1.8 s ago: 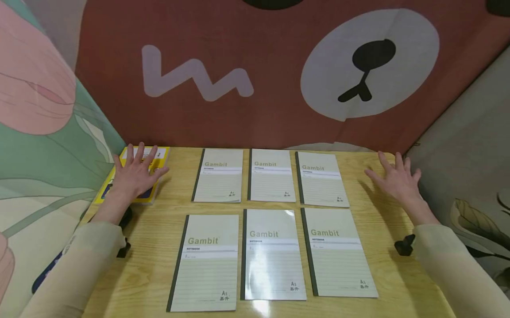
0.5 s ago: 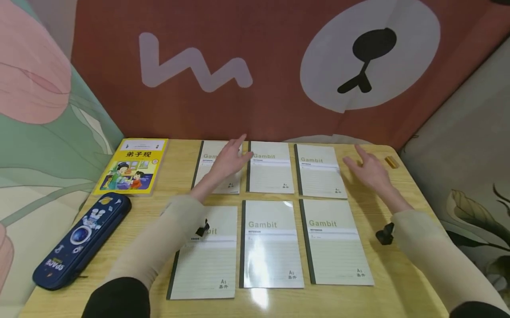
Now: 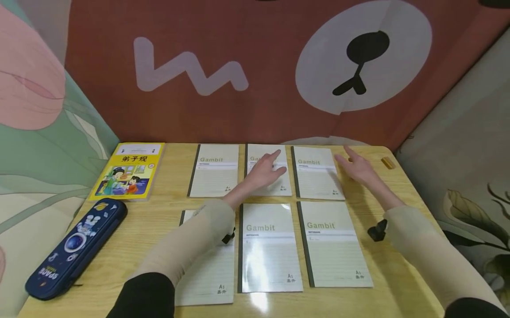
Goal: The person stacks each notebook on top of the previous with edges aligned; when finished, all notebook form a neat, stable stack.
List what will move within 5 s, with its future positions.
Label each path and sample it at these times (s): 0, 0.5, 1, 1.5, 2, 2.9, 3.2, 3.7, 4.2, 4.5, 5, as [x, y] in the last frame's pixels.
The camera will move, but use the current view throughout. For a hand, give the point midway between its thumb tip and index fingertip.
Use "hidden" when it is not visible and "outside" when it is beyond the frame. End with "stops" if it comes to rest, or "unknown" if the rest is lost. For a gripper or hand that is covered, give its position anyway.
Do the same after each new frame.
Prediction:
white Gambit notebook: [317, 172] [317, 172] [318, 172] [318, 169] [301, 162] [270, 166] stops
left hand: [285, 158] [301, 161] [299, 162] [296, 165] [280, 158] [250, 165] [246, 170] stops
right hand: [344, 149] [337, 153] [338, 158] [338, 165] [322, 157] [292, 161] [289, 162] stops

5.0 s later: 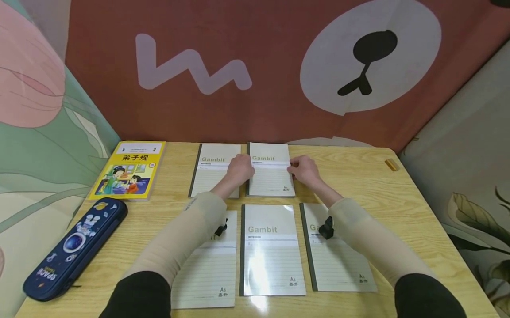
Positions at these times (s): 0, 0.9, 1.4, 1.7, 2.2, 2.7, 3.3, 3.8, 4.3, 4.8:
white Gambit notebook: [216, 170] [216, 170] [216, 170] [216, 170] [217, 171] [216, 170] [220, 167] [243, 163] [264, 163] [270, 165]
left hand: [252, 170] [247, 153] [217, 142] [204, 145] [200, 149] [199, 156] [202, 161] [223, 156] [245, 158] [250, 161]
right hand: [290, 166] [291, 155] [264, 141] [247, 145] [238, 152] [240, 158] [245, 160] [267, 158] [287, 158] [291, 159]

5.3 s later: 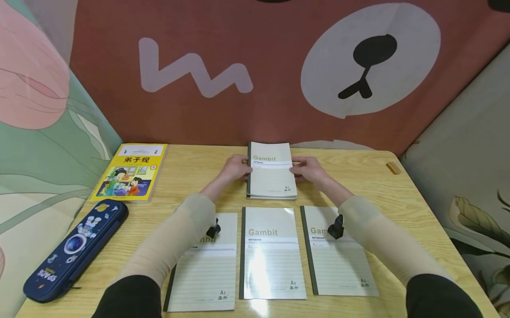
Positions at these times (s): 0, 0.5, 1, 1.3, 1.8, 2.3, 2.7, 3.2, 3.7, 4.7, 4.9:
left hand: [252, 164] [253, 168] [251, 165] [251, 165] [252, 165] [251, 165] [251, 166] [260, 161] [300, 185] [315, 209] [312, 208]
right hand: [292, 164] [292, 164] [291, 164] [291, 165] [291, 166] [292, 166] [293, 166] [312, 167] [343, 182] [359, 208] [359, 211]

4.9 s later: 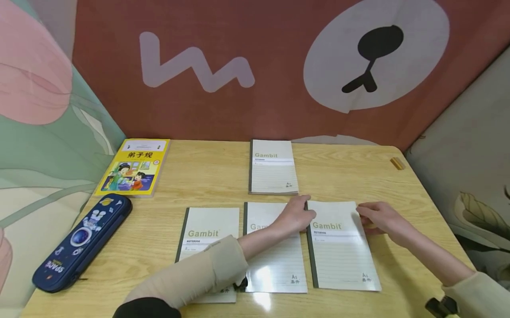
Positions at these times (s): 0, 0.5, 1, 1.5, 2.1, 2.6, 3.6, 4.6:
white Gambit notebook: [340, 244] [337, 226] [318, 197] [296, 164] [281, 152] [277, 157] [273, 163] [273, 165]
left hand: [313, 204] [315, 200] [294, 174] [273, 148] [259, 141] [257, 149] [254, 156] [254, 158]
right hand: [362, 208] [358, 200] [343, 170] [321, 143] [305, 143] [300, 151] [295, 159] [295, 161]

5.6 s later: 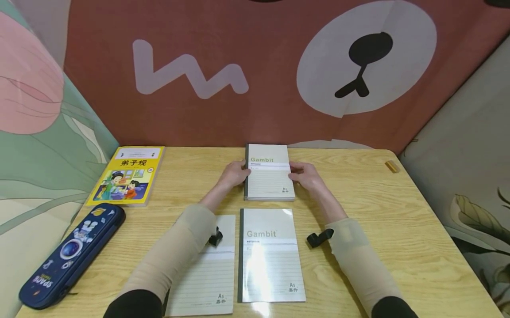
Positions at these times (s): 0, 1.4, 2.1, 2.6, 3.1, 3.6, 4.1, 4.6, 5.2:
white Gambit notebook: [271, 254] [271, 254] [269, 252] [273, 248] [272, 232] [275, 212] [275, 187] [275, 170] [270, 167]
left hand: [250, 165] [245, 212] [242, 215] [247, 220] [246, 208] [249, 192] [251, 172] [252, 160] [252, 159]
right hand: [291, 168] [299, 210] [295, 220] [296, 222] [297, 211] [300, 193] [301, 171] [298, 160] [291, 158]

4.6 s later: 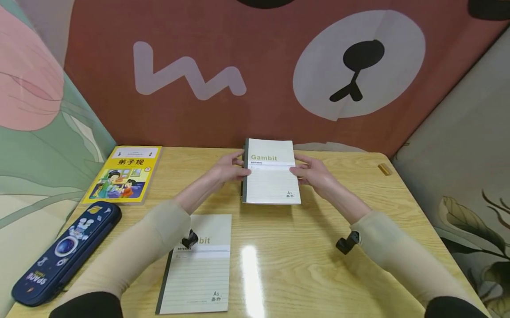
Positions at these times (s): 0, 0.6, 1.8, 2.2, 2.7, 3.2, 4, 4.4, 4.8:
left hand: [249, 161] [248, 160] [247, 161] [246, 162] [246, 163] [246, 163] [236, 161] [211, 167] [189, 188]
right hand: [293, 161] [287, 159] [285, 161] [285, 162] [285, 163] [285, 163] [292, 162] [293, 168] [275, 190]

